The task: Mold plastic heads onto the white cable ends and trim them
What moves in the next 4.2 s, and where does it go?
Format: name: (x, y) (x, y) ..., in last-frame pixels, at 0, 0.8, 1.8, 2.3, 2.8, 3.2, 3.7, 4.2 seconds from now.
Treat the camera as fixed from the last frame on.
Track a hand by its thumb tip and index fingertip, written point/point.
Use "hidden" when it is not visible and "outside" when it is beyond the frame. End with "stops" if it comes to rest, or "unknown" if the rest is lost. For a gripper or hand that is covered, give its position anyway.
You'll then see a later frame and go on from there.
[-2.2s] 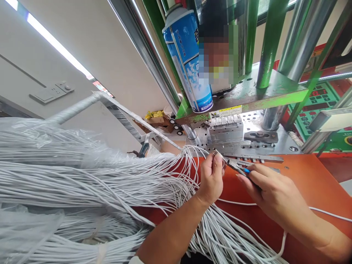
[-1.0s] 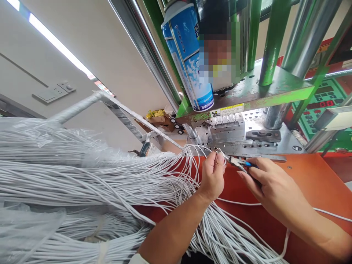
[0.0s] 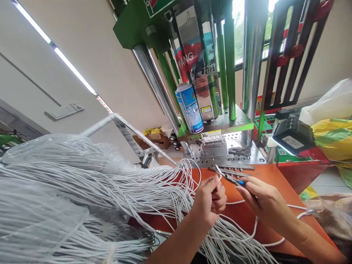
blue-handled cutting pliers: (235, 181) (253, 203) (263, 228) (289, 235) (320, 243) (274, 211) (280, 183) (267, 177)
white cable: (218, 174) (232, 191) (240, 202) (225, 195) (263, 215) (267, 225) (251, 201) (254, 212)
left hand: (219, 176)/(216, 189) (233, 198)/(236, 207) (241, 206)/(248, 215) (223, 202)/(233, 212) (261, 216)/(264, 229) (269, 234)/(269, 251) (242, 206)/(245, 215) (246, 226)/(249, 222)
right hand: (240, 189)/(250, 201) (259, 216)/(264, 220) (268, 225)/(268, 255) unknown

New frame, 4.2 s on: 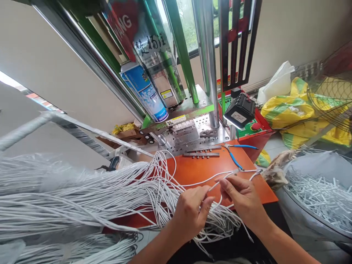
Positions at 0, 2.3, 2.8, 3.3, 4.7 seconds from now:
white cable: (215, 186) (232, 183) stops
white cable: hidden (151, 248) (159, 247) (198, 220) (219, 232)
left hand: (211, 198)/(214, 194) (151, 213)/(151, 211) (153, 228)/(157, 237) (187, 245)/(191, 239) (224, 213)/(222, 243)
right hand: (218, 184)/(220, 197) outside/(205, 255) (170, 235)/(166, 243) (191, 210)/(198, 219) unknown

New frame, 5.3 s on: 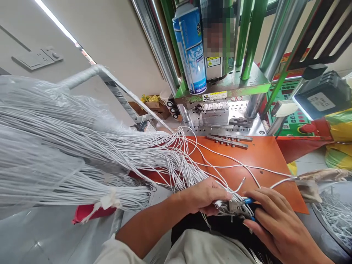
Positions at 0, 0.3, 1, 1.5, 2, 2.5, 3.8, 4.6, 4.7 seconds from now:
blue-handled cutting pliers: (240, 208) (237, 207) (254, 193) (262, 198) (266, 193) (265, 190) (266, 191) (275, 208) (275, 208)
white cable: (219, 203) (220, 201) (221, 179) (226, 176) (230, 174) (234, 178) stops
left hand: (236, 198)/(222, 208) (236, 188)/(223, 207) (222, 171)/(217, 185) (232, 175)/(222, 186) (226, 170)/(219, 184) (228, 171)/(226, 183) (232, 171)/(229, 184) (238, 178)/(231, 186) (238, 178)/(231, 186)
right hand: (247, 218)/(254, 221) (245, 215)/(251, 224) (243, 208)/(244, 216) (246, 206)/(247, 218) (248, 208)/(249, 213) (249, 203)/(251, 207) (251, 203)/(250, 208) (255, 203)/(247, 224) (255, 202)/(245, 224)

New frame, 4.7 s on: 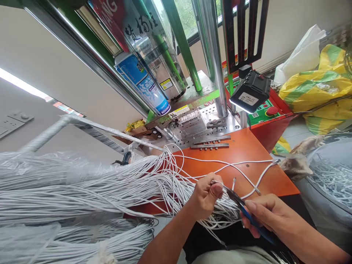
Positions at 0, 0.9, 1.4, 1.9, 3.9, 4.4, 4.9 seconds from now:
blue-handled cutting pliers: (245, 211) (245, 193) (237, 186) (236, 185) hidden (268, 170) (249, 179)
white cable: (220, 184) (219, 174) (217, 170) (217, 169) (247, 195) (237, 185) (234, 193)
left hand: (220, 185)/(220, 194) (222, 175)/(222, 187) (218, 169)/(218, 180) (218, 168)/(220, 178) (248, 196)/(246, 208) (226, 198)/(229, 207) (223, 206)/(222, 218)
right hand: (245, 203)/(246, 230) (245, 200)/(256, 215) (237, 197)/(240, 207) (236, 194)/(245, 209) unknown

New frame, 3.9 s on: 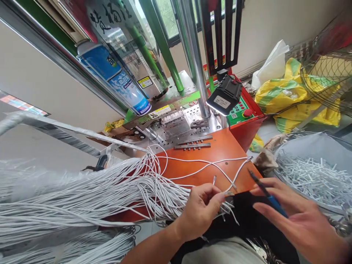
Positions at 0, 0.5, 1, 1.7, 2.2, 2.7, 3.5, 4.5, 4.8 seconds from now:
blue-handled cutting pliers: hidden (242, 168) (226, 177) (295, 173) (287, 204) (262, 232) (257, 224) (254, 218) (251, 231)
white cable: (225, 191) (217, 183) (214, 191) (224, 167) (231, 171) stops
white cable: hidden hidden hidden hidden hidden hidden outside (239, 220) (225, 212)
left hand: (225, 193)/(223, 204) (206, 197)/(209, 205) (203, 205)/(202, 216) (210, 179)/(214, 170) (190, 201)/(195, 194) (213, 244)/(213, 229) (159, 241)/(169, 248) (236, 206)/(236, 217) (223, 199)/(224, 209)

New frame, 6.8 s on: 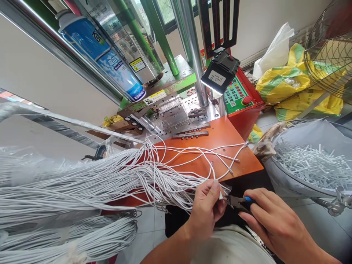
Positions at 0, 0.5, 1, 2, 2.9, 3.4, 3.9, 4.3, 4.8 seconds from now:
blue-handled cutting pliers: (241, 202) (242, 201) (238, 199) (235, 188) (234, 185) (231, 184) (229, 182) (226, 181) (229, 179)
white cable: (219, 191) (221, 191) (218, 190) (219, 188) (218, 188) (215, 188) (212, 186) (211, 188) (206, 180)
left hand: (220, 181)/(222, 199) (221, 180)/(222, 197) (214, 183)/(222, 199) (216, 181)/(220, 198) (213, 182)/(220, 199) (211, 182)/(218, 198) (208, 180)/(214, 197) (207, 180)/(212, 198) (207, 171)/(207, 193)
right hand: (244, 211)/(253, 219) (246, 208)/(256, 219) (244, 206)/(254, 219) (238, 193)/(243, 197) (237, 189)/(240, 190) (235, 188)/(241, 192) (232, 184)/(235, 185) (231, 183)/(232, 185) (231, 183)/(235, 186)

